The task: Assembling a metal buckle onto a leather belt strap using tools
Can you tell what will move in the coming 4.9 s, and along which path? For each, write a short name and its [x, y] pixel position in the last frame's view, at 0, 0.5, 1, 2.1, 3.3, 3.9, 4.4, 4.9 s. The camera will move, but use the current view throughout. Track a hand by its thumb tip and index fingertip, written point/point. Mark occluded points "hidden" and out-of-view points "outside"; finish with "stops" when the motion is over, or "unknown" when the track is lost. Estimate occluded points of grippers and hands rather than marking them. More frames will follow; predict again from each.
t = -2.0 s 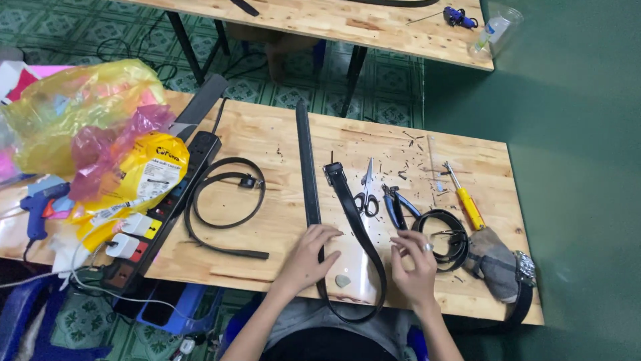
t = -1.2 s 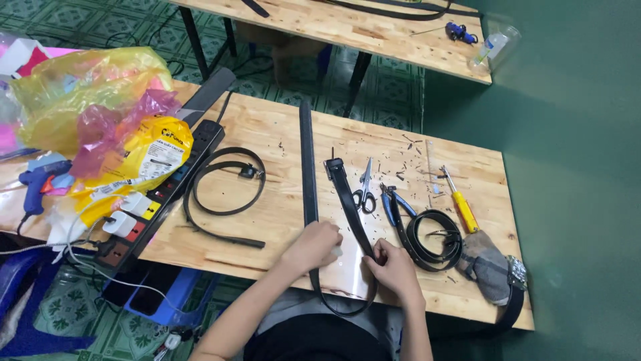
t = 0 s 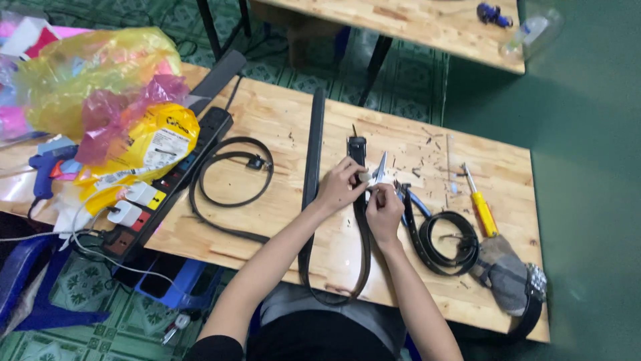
small grey chalk-like piece: [364, 176] [372, 180] stops
left hand: [366, 185]/[366, 171] [369, 185]/[376, 170] [368, 179]/[373, 172] [372, 187]/[375, 181] [374, 188]/[374, 184] [373, 185]/[374, 178] [371, 185]/[376, 181] [374, 188]/[378, 184]

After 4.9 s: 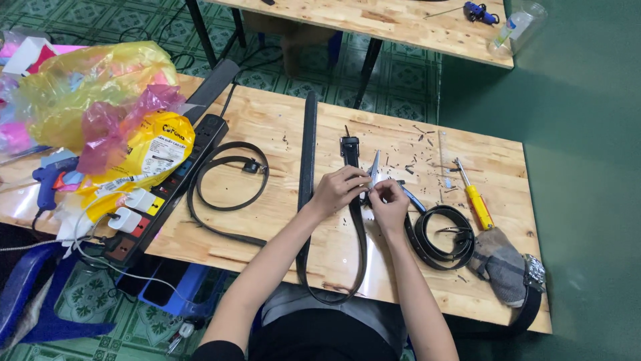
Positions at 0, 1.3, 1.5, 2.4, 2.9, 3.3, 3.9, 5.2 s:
left hand: [367, 186]/[371, 181] [367, 185]/[370, 180] [368, 186]/[371, 180] [368, 187]/[371, 183] [367, 187]/[371, 182] [367, 188]/[370, 183] [368, 188]/[374, 181] [358, 171]/[363, 172]

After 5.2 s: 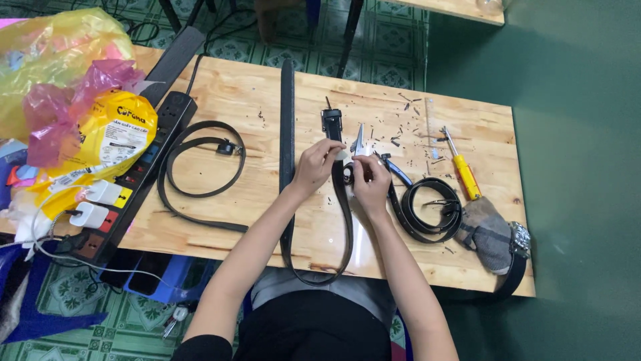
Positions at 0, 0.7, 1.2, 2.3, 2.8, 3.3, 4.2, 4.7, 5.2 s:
small grey chalk-like piece: [344, 156] [347, 160] [349, 162] [351, 161] [353, 160] [351, 161] [351, 167] stops
left hand: [341, 147]/[346, 147] [350, 154]/[352, 153] [350, 156]/[353, 156] [347, 160]/[355, 157] [350, 161]/[355, 156] [351, 158]/[355, 158] [352, 162]/[355, 163] [354, 166]/[357, 162] [354, 167]/[358, 160]
right hand: [357, 159]/[352, 158] [348, 163]/[349, 162] [349, 164]/[351, 167] [354, 161]/[358, 161] [357, 163]/[360, 162] [356, 160]/[357, 162] [359, 167]/[359, 167] [361, 169]/[364, 168] [363, 169]/[364, 171]

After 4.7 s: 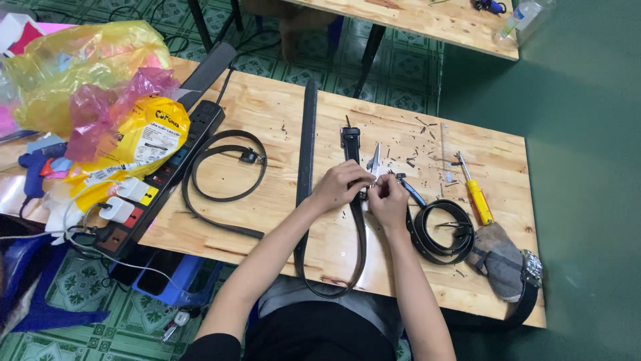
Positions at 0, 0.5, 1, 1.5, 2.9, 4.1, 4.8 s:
left hand: [371, 182]/[374, 179] [371, 184]/[375, 178] [373, 184]/[377, 177] [372, 175]/[375, 166] [374, 183]/[377, 179] [372, 178]/[373, 177] [375, 180]/[365, 188]

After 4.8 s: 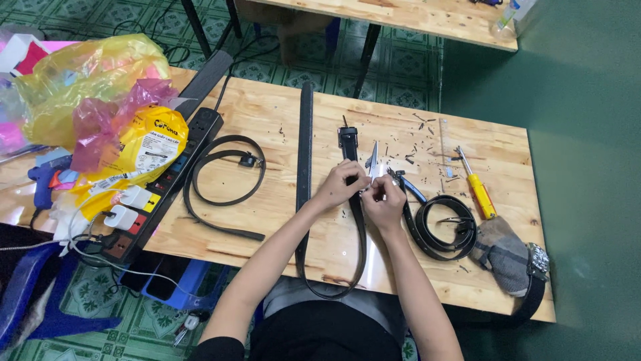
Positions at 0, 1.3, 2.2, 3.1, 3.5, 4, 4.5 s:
left hand: [373, 179]/[364, 187] [370, 181]/[375, 174] [371, 183]/[374, 171] [368, 176]/[368, 163] [370, 178]/[369, 166] [368, 173]/[370, 166] [369, 177]/[373, 169]
right hand: [373, 186]/[375, 190] [374, 187]/[375, 185] [374, 184]/[376, 186] [373, 175]/[373, 173] [377, 174]/[375, 178] stops

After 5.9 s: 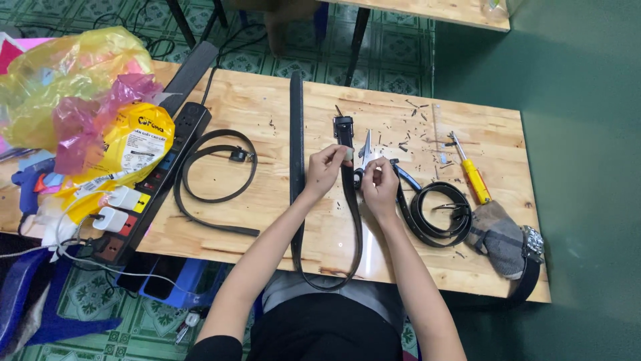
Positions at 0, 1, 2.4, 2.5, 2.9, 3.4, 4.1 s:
small grey chalk-like piece: [348, 153] [343, 150] [347, 156] [350, 154] [346, 145] [330, 149] [324, 146]
tightly coiled black belt: [440, 214] [440, 214] [440, 214] [440, 214] [440, 214] [440, 212] [446, 192]
left hand: [346, 148]/[352, 152] [340, 144]/[348, 148] [345, 150]/[353, 154] [346, 149]/[354, 154] [348, 150]/[350, 144] [331, 152]/[333, 142] [358, 180]/[348, 148]
right hand: [372, 167]/[371, 173] [371, 165]/[382, 161] unknown

